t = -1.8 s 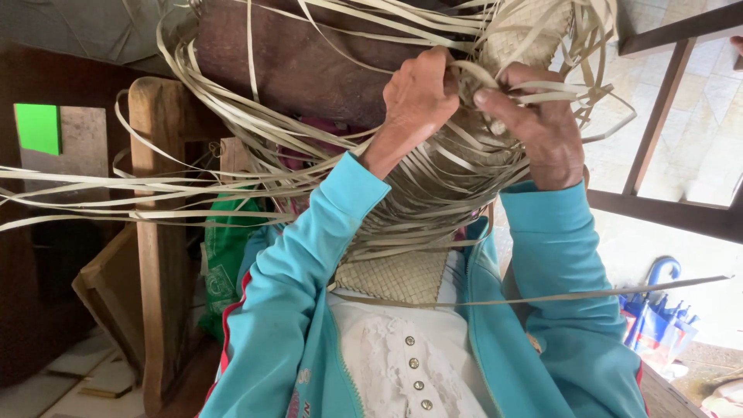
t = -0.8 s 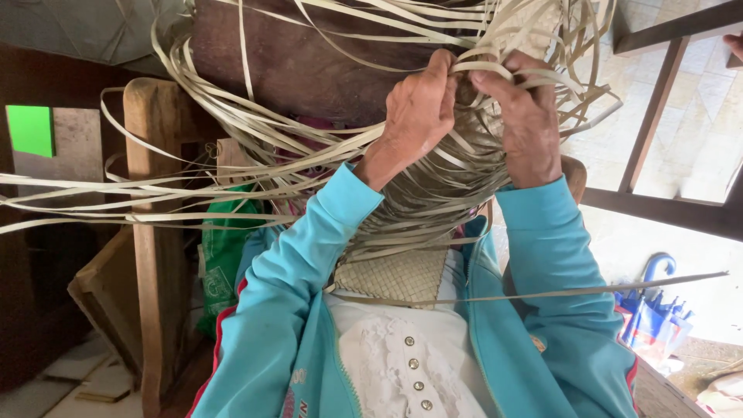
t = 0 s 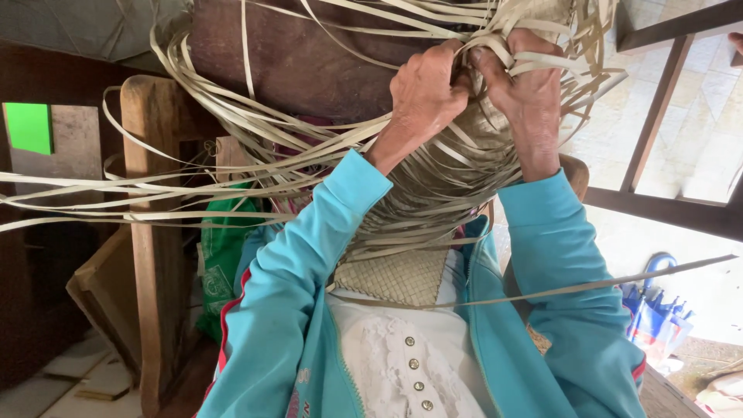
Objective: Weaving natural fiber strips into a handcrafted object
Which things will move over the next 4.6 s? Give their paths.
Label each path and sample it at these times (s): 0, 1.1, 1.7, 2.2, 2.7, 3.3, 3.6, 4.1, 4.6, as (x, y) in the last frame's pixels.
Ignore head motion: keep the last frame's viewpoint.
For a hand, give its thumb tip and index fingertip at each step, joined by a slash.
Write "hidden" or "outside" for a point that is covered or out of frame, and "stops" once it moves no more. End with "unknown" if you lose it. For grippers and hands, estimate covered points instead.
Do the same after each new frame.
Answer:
left hand: (457, 84)/(459, 60) (455, 75)/(461, 64) (463, 76)/(470, 60) (467, 70)/(479, 38) (459, 66)/(472, 45) (468, 61)/(460, 65) (469, 60)/(451, 61) (457, 45)/(459, 40) outside
right hand: (479, 46)/(500, 51) (485, 89)/(505, 73) (511, 73)/(504, 65) (496, 54)/(494, 33) (491, 78)/(511, 68) (474, 142)/(472, 128) (496, 84)/(492, 68) (490, 101)/(483, 114) (494, 114)/(493, 109)

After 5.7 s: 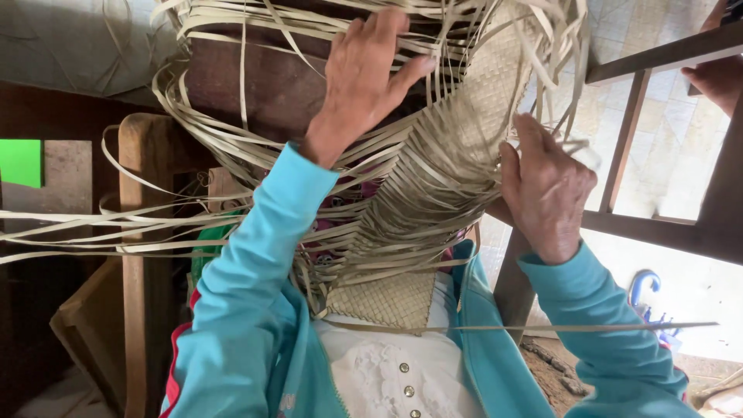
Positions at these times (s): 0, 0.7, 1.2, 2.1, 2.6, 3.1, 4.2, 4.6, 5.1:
partly woven fiber mat with loose strips: (441, 174) (440, 173) (456, 186) (447, 174) (437, 171) (436, 171) (431, 181) stops
left hand: (428, 64)/(398, 7) (406, 77)/(411, 92) (475, 113)/(482, 109) (431, 113)/(428, 104) (177, 155)/(176, 145) (405, 100)/(381, 90) (402, 112)/(410, 108) (417, 99)/(417, 100) (413, 99)/(421, 100)
right hand: (514, 136)/(520, 122) (467, 82)/(460, 78) (463, 72)/(469, 77) (496, 58)/(504, 54) (497, 44)/(489, 46) (473, 71)/(495, 50) (445, 112)/(430, 106) (450, 111)/(450, 109) (444, 99)/(436, 103)

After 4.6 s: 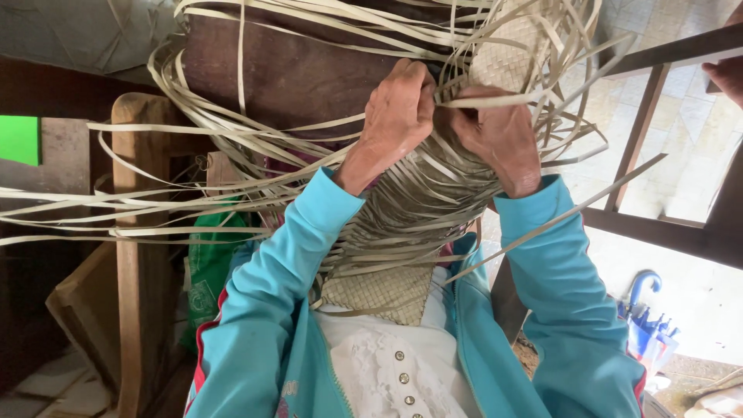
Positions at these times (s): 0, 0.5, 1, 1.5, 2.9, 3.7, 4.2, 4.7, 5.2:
left hand: (424, 92)/(423, 93) (420, 92)/(427, 93) (430, 96)/(429, 92) (427, 99)/(429, 95) (434, 107)/(444, 86) (443, 97)/(445, 96) (438, 107)/(449, 82) (444, 108)/(456, 84) (448, 96)/(460, 80)
right hand: (457, 105)/(458, 103) (452, 94)/(443, 98) (463, 78)/(461, 71) (453, 102)/(457, 92) (464, 84)/(470, 99) (463, 109)/(472, 95) (464, 102)/(472, 115) (474, 94)/(474, 94) (483, 80)/(476, 68)

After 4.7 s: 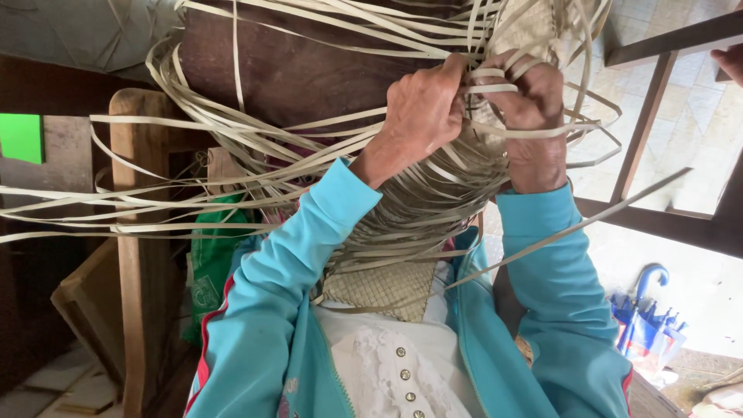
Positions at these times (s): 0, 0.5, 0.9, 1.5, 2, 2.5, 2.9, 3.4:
left hand: (446, 99)/(457, 75) (450, 87)/(462, 70) (447, 94)/(455, 79) (446, 84)/(458, 80) (470, 82)/(472, 63) (456, 79)/(471, 66) (467, 76)/(466, 70) (474, 72)/(460, 74)
right hand: (476, 83)/(476, 84) (485, 69)/(478, 57) (488, 91)/(504, 97) (499, 79)/(512, 65) (498, 62)/(496, 64) (496, 57)/(508, 73) (484, 150)/(517, 111) (492, 96)/(479, 84)

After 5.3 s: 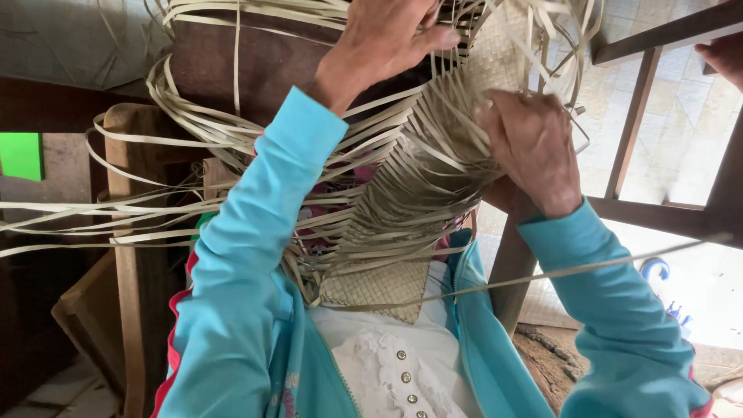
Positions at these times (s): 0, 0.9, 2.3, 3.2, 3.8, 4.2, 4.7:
partly woven fiber mat with loose strips: (437, 165) (430, 163) (431, 164) (422, 157) (420, 154) (432, 156) (424, 161)
right hand: (483, 104)/(485, 106) (464, 64)/(451, 50) (480, 27)/(497, 50) (490, 30)/(480, 42) (478, 39)/(471, 35) (463, 47)/(466, 42) (447, 56)/(459, 48)

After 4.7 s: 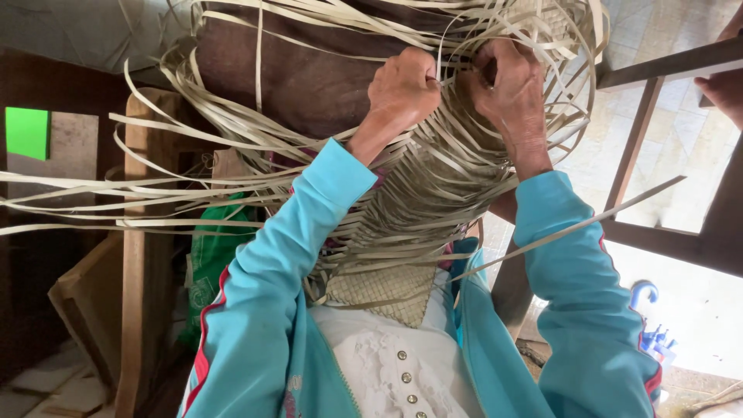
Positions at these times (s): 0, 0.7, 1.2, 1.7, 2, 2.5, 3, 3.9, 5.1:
partly woven fiber mat with loose strips: (439, 170) (430, 179) (427, 184) (430, 186) (434, 187) (435, 188) (435, 184) stops
left hand: (419, 91)/(420, 91) (414, 103)/(415, 95) (408, 105)/(407, 88) (423, 98)/(421, 100) (437, 96)/(434, 94) (435, 93)/(434, 91) (426, 98)/(429, 93) (432, 90)/(436, 95) (437, 94)/(440, 94)
right hand: (469, 70)/(481, 63) (440, 95)/(434, 82) (450, 116)/(440, 105) (450, 120)/(453, 135) (449, 121)/(453, 125) (452, 104)/(450, 110) (465, 85)/(467, 69) (467, 98)/(480, 119) (465, 74)/(480, 89)

